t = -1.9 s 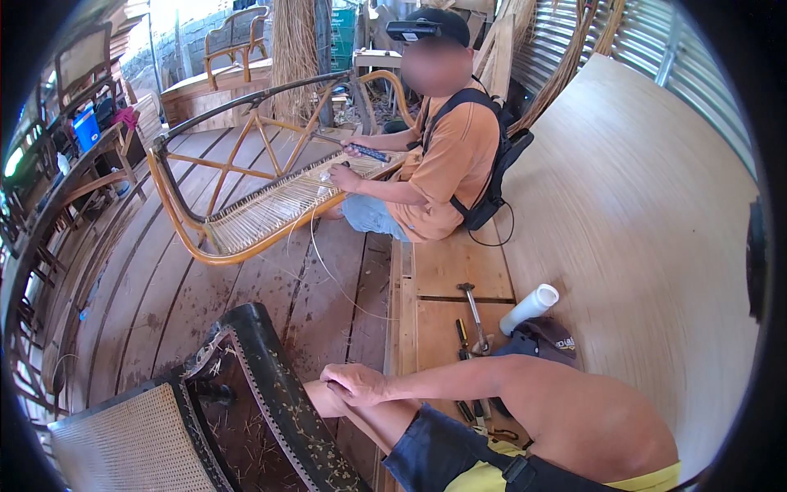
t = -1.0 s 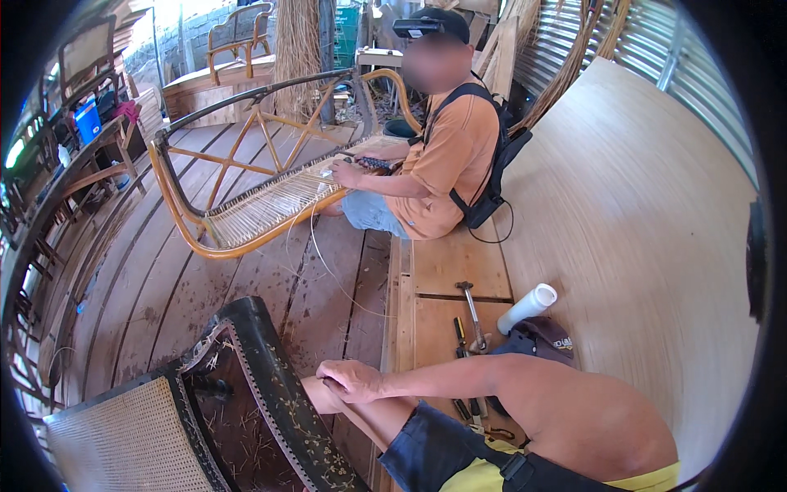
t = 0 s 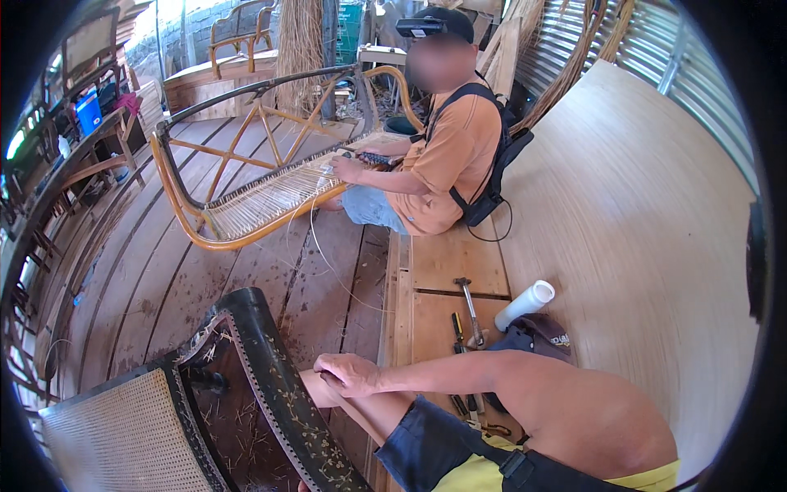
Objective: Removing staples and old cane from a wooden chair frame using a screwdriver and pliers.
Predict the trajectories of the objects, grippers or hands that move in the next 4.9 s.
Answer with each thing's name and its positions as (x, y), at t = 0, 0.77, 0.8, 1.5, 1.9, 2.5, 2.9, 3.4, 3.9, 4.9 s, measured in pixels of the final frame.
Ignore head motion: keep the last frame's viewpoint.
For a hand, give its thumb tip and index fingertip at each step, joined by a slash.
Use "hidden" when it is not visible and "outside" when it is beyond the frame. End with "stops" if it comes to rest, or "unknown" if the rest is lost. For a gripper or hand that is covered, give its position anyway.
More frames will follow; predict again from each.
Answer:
thin metal pick: (331, 378) (329, 379) (329, 379) (329, 378) (329, 379) (325, 379) (330, 383) (324, 363) (339, 355) (337, 355)
left hand: outside/(305, 477) outside/(306, 477) outside/(305, 478) outside/(307, 477) outside/(308, 478) (312, 481)/(304, 471) (323, 486)/(302, 466) (272, 401)/(255, 392) outside/(324, 486) outside
right hand: (327, 376)/(321, 370) (327, 376)/(321, 370) (327, 376)/(321, 370) (327, 377)/(321, 370) (328, 377)/(321, 371) (326, 379)/(318, 372) (328, 384)/(321, 377) (329, 363)/(324, 357) (335, 355)/(333, 350) (333, 353)/(329, 346)

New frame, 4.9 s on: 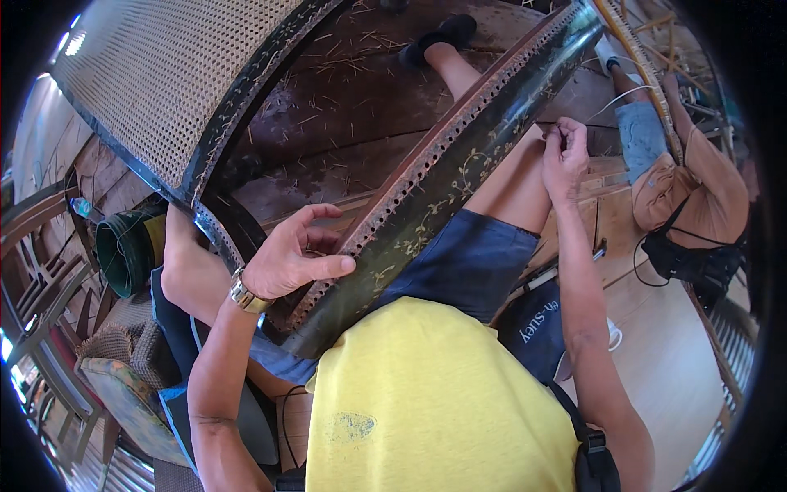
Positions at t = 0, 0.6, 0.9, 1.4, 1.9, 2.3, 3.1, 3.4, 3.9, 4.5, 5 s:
thin metal pick: (552, 132) (471, 196) (356, 256) (339, 254) (337, 258) (562, 91) (460, 135) (451, 144) (437, 163) (444, 158) (434, 159)
left hand: (350, 261)/(341, 213) (327, 230)/(339, 212) (329, 223)/(344, 203) (330, 225)/(346, 212) (365, 170)/(383, 167) (420, 102)/(438, 114) (403, 152)/(411, 134) (407, 155)/(414, 130) (411, 155)/(428, 131) (414, 156)/(434, 137) (392, 151)/(415, 126)
right hand: (554, 127)/(559, 121) (492, 191)/(497, 183) (371, 261)/(371, 254) (352, 277)/(345, 273) (343, 275)/(343, 277) (582, 88)/(579, 90) (475, 135)/(480, 126) (463, 146)/(470, 139) (449, 168)/(448, 152) (451, 168)/(463, 155) (443, 185)/(441, 173)

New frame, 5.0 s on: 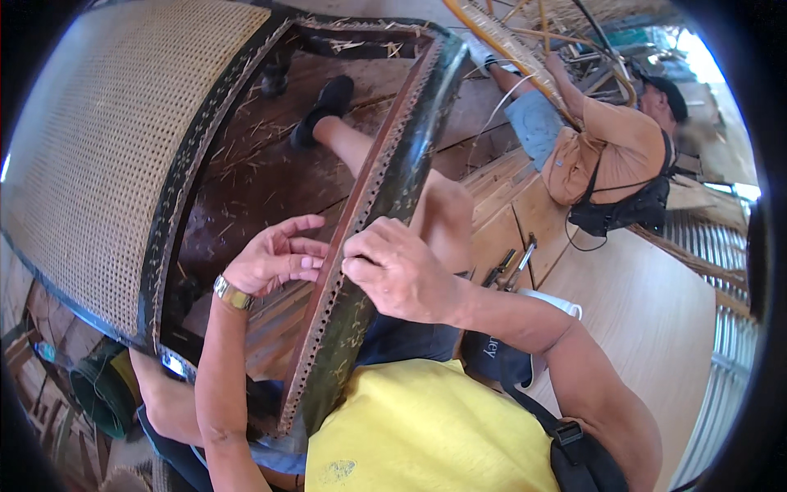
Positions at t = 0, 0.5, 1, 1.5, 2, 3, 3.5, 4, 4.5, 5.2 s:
thin metal pick: (346, 260) (342, 246) (338, 242) (351, 245) (397, 128) (445, 20) (443, 17) (449, 19) (445, 18) (439, 17)
left hand: (308, 260)/(321, 222) (315, 253)/(323, 229) (321, 255)/(325, 232) (323, 257)/(325, 232) (377, 75)/(382, 82) (390, 40)/(392, 45) (415, 36)/(412, 23) outside (407, 35)/(411, 22) (401, 31)/(391, 31)
right hand: (360, 277)/(355, 272) (356, 278)/(351, 264) (350, 273)/(348, 258) (368, 262)/(380, 248) (470, 9)/(471, 10) (463, 9)/(461, 11) stops

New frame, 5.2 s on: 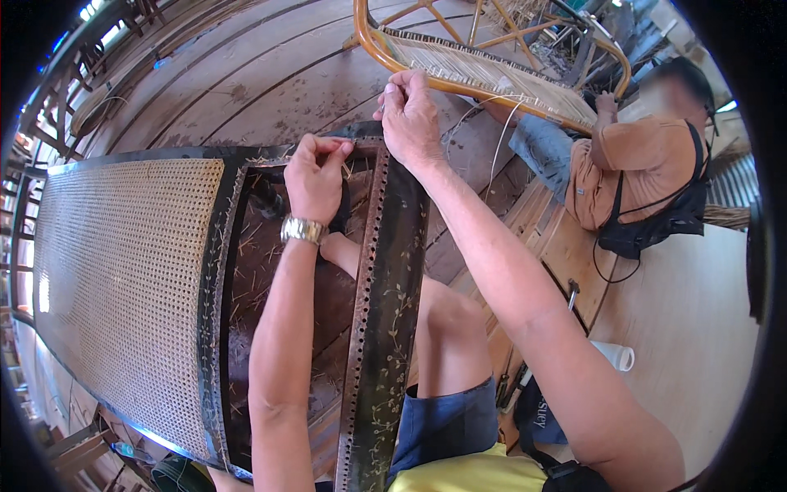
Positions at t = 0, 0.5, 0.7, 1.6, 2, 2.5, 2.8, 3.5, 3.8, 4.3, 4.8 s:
thin metal pick: (381, 105) (363, 106) (368, 129) hidden hidden (374, 100) (384, 100) (357, 133) (360, 133) (372, 127) (362, 131)
left hand: (349, 143)/(339, 148) (354, 154)/(345, 155) (354, 154)/(343, 157) (331, 250)/(323, 252) (334, 274)/(325, 276) (325, 235)/(313, 227) (339, 146)/(330, 125) (341, 160)/(328, 136) (349, 253)/(335, 232) (412, 384)/(353, 320) (414, 383)/(354, 319)
right hand: (390, 85)/(395, 84) (370, 94)/(371, 90) (374, 119)/(373, 115) (374, 142)/(374, 136) (372, 141)/(368, 133) (385, 103)/(376, 96) (391, 100)/(390, 95) (374, 120)/(368, 119) (379, 120)/(369, 121) (378, 120)/(379, 117) (371, 125)/(370, 123)

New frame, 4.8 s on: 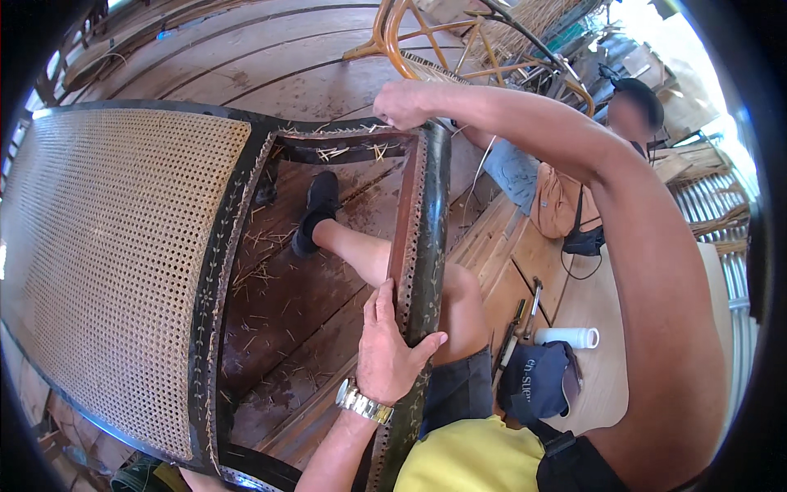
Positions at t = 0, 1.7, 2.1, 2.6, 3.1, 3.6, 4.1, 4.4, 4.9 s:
thin metal pick: (386, 125) (334, 136) (426, 106) (422, 104) (419, 99) (421, 98) (424, 101) stops
left hand: (438, 338)/(384, 278) (434, 338)/(384, 281) (393, 212)/(370, 195) (376, 133)/(374, 125) (262, 147)/(262, 149) (378, 167)/(373, 155) (379, 165)/(382, 151) (355, 209)/(351, 205) (374, 166)/(369, 156)
right hand: (397, 122)/(393, 121) (345, 145)/(346, 151) (424, 107)/(421, 105) (426, 108)/(425, 107) (424, 111)/(423, 96) (425, 113)/(424, 92) (429, 112)/(427, 95) stops

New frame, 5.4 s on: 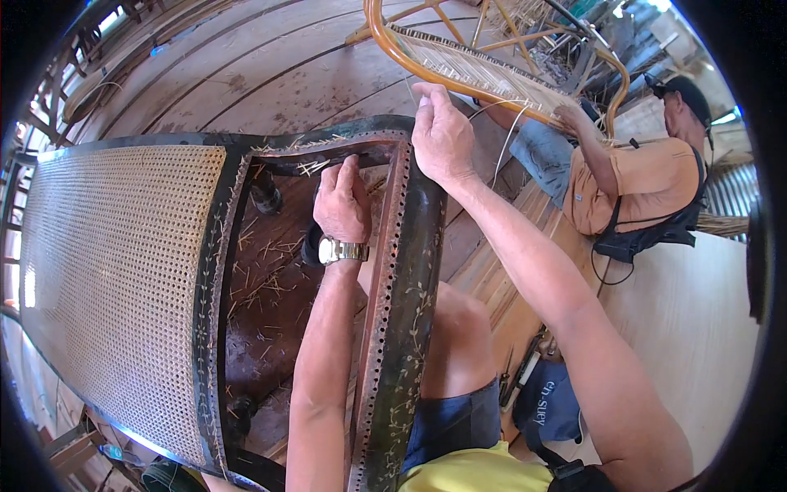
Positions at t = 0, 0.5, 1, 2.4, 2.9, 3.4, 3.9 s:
thin metal pick: (413, 95) hidden hidden (347, 152) (341, 137) hidden hidden
left hand: (355, 174)/(355, 158) (376, 195)/(361, 159) (371, 188)/(349, 153) (321, 152)/(344, 141) (313, 158)/(325, 151) (362, 174)/(356, 171) (363, 160)/(355, 167)
right hand: (425, 103)/(418, 90) (413, 106)/(419, 89) (414, 105)/(421, 89) (358, 148)/(359, 144) (353, 130)/(353, 114) (387, 67)/(393, 83) (384, 68)/(389, 86)

